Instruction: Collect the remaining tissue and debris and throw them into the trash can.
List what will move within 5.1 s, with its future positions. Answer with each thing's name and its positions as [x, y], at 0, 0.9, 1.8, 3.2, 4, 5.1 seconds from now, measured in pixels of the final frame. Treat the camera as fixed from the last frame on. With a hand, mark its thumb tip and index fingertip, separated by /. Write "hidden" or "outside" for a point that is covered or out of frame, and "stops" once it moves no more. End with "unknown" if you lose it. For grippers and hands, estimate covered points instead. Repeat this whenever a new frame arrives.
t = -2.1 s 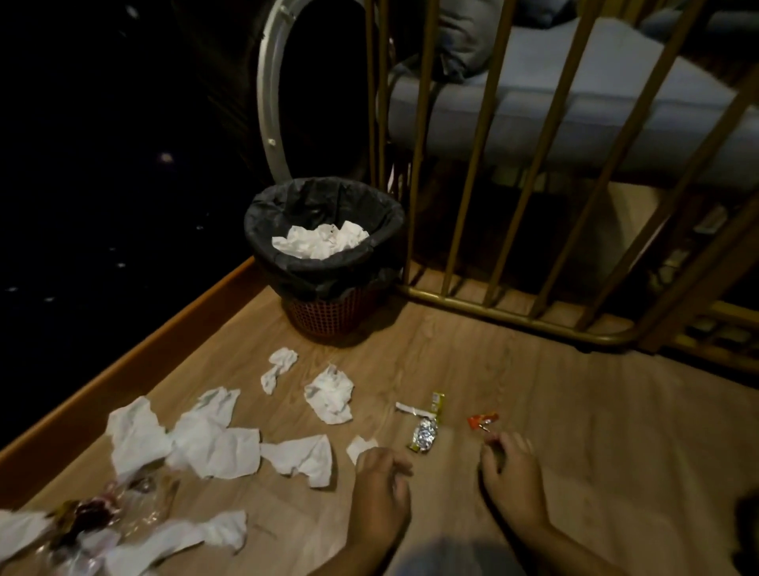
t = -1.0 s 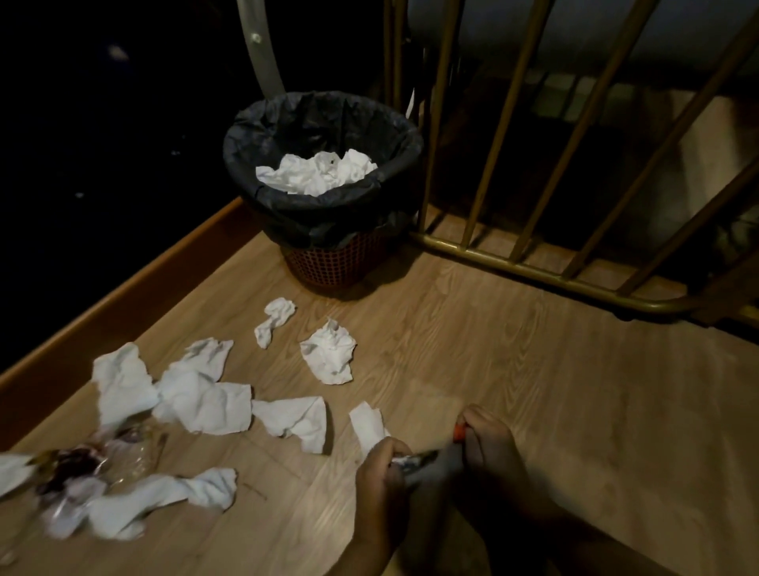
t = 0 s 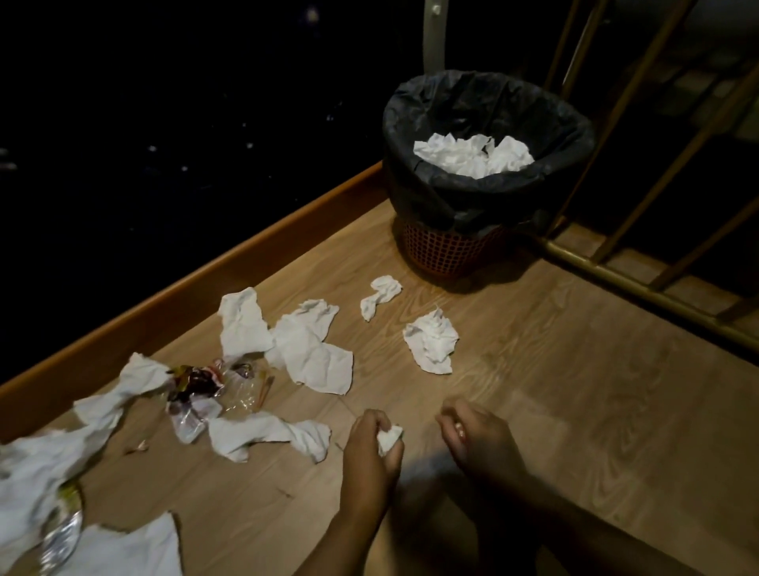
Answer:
red candy wrapper: [457, 436] [425, 398] [376, 320] [539, 60] hidden hidden
small silver and gold wrapper: hidden hidden hidden [457, 95] [429, 131] hidden
round crumpled tissue: [431, 340] [415, 386] hidden hidden hidden hidden
small twisted tissue: [379, 296] [379, 296] [373, 311] [531, 58] hidden hidden
broad white tissue: [314, 359] [357, 407] hidden hidden hidden hidden
long twisted tissue: [268, 433] [268, 433] [296, 445] [435, 59] hidden hidden
left hand: [400, 436]/[392, 434] [384, 416]/[373, 406] [317, 440]/[294, 429] [441, 12]/[448, 77] [415, 83]/[418, 72] [8, 507]/[21, 488]
right hand: [442, 420]/[441, 415] [408, 386]/[407, 379] [357, 327]/[374, 316] [506, 21]/[516, 63] [492, 82]/[493, 87] [42, 507]/[22, 484]

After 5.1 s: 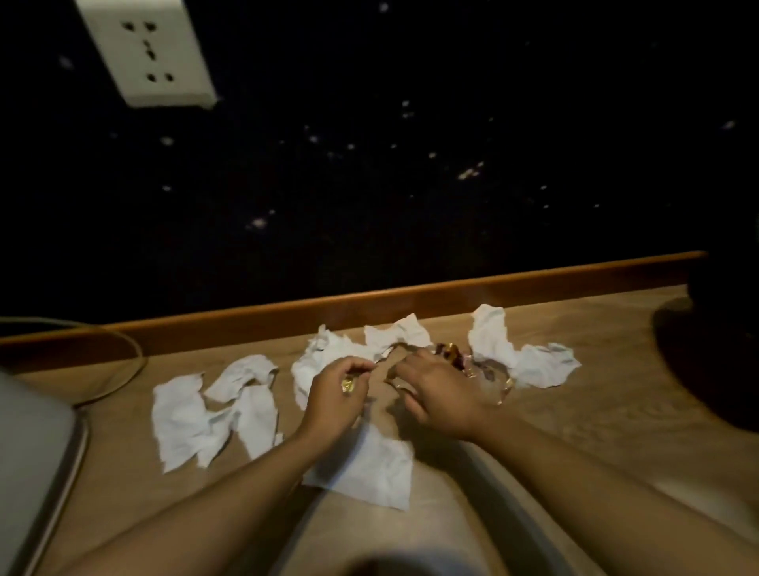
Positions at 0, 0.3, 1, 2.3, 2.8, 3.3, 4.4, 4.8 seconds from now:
large crumpled tissue: [325, 360] [325, 360] [325, 360] [325, 360] [330, 365] [331, 385] [373, 358] [428, 284]
flat square tissue: [368, 467] [368, 467] [348, 411] [352, 417] hidden hidden hidden hidden
curved white tissue: [241, 375] [241, 375] [241, 375] [241, 375] [268, 371] [277, 405] [330, 345] [378, 261]
large torn tissue: [196, 422] [196, 422] [196, 422] [244, 446] hidden hidden hidden hidden
small crumpled tissue scrap: hidden hidden hidden [318, 338] [318, 338] [318, 338] [336, 378] [390, 296]
left hand: [366, 375]/[377, 369] [299, 453]/[307, 434] [300, 443]/[289, 431] [235, 435]/[229, 418] [277, 397]/[273, 375] [288, 396]/[270, 404] [338, 342]/[332, 331] [393, 254]/[395, 251]
right hand: [398, 389]/[385, 367] [357, 464]/[335, 426] [336, 407]/[335, 410] [325, 397]/[333, 411] [300, 395]/[299, 399] [332, 387]/[324, 373] [358, 355]/[354, 348] [415, 284]/[412, 270]

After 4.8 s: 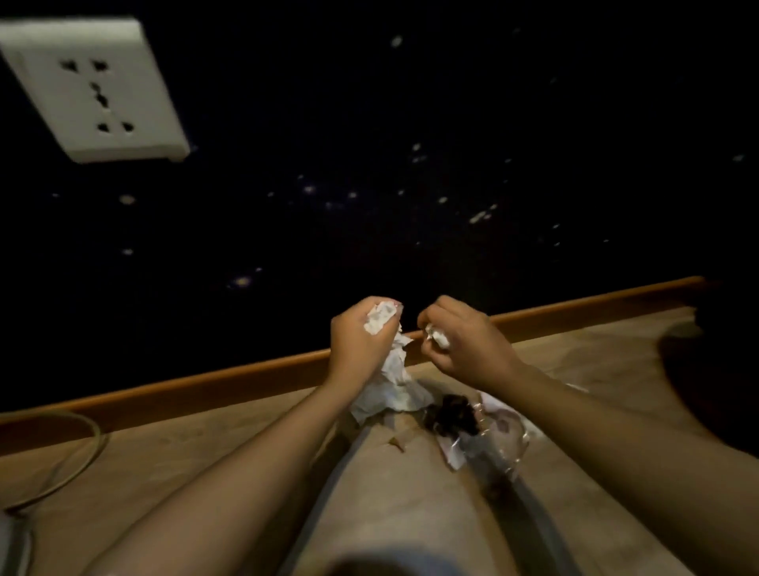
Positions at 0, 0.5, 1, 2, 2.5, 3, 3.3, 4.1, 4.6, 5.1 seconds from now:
oblong white tissue: [498, 379] [498, 379] [498, 379] [498, 379] [498, 379] [498, 379] [498, 379] [498, 379] [466, 433] [488, 404]
clear and dark plastic wrapper: [477, 431] [477, 431] [477, 431] [477, 431] [477, 431] [477, 431] [471, 428] [499, 460] [572, 405] [592, 404]
creased white tissue strip: [391, 399] [391, 399] [391, 399] [391, 399] [391, 399] [391, 399] [400, 389] [429, 422] [449, 445] hidden
large crumpled tissue: [438, 337] [726, 202] outside hidden hidden hidden hidden hidden hidden hidden
curved white tissue: [381, 316] [682, 167] outside hidden hidden hidden hidden hidden hidden hidden
small crumpled tissue scrap: [397, 356] [611, 241] outside hidden hidden hidden hidden hidden hidden hidden
left hand: [399, 310]/[402, 307] [658, 172]/[639, 186] outside outside [508, 276]/[501, 280] [399, 414]/[386, 397] [416, 400]/[407, 379] [405, 403]/[422, 403] [463, 440]/[465, 437] [513, 383]/[498, 396]
right hand: [425, 343]/[422, 327] [727, 191]/[737, 184] outside outside [580, 295]/[576, 290] [461, 464]/[464, 403] [450, 485]/[440, 422] [476, 487]/[468, 474] [570, 412]/[564, 397] [628, 365]/[598, 380]

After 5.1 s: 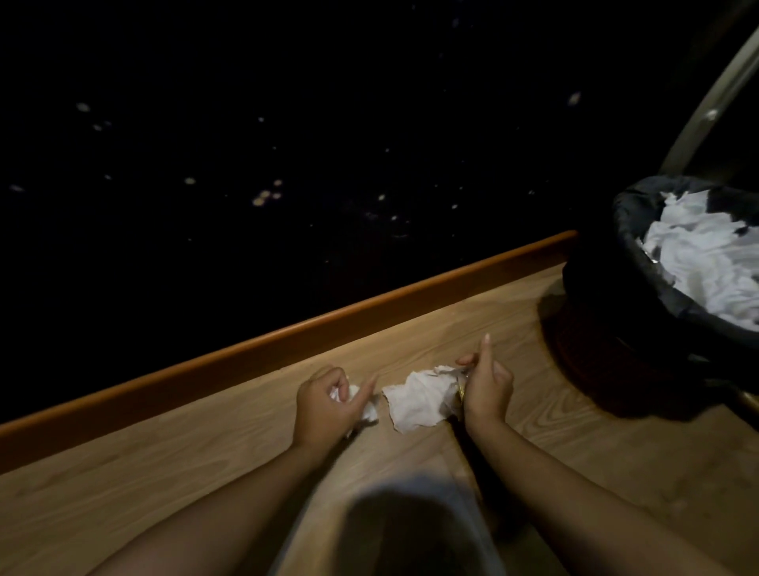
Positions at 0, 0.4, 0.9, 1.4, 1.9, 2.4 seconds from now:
wrinkled oval tissue: [421, 399] [448, 397] [382, 408] [419, 296] [624, 191] [706, 208]
clear and dark plastic wrapper: [463, 385] [489, 391] [486, 435] [508, 299] [754, 177] [727, 242]
left hand: [368, 381]/[351, 400] [445, 421]/[431, 425] [415, 408]/[396, 407] [458, 288]/[444, 277] [737, 147]/[650, 204] [722, 216]/[732, 192]
right hand: [487, 343]/[459, 363] [502, 353]/[489, 375] [479, 438]/[485, 425] [520, 306]/[522, 299] outside [751, 228]/outside

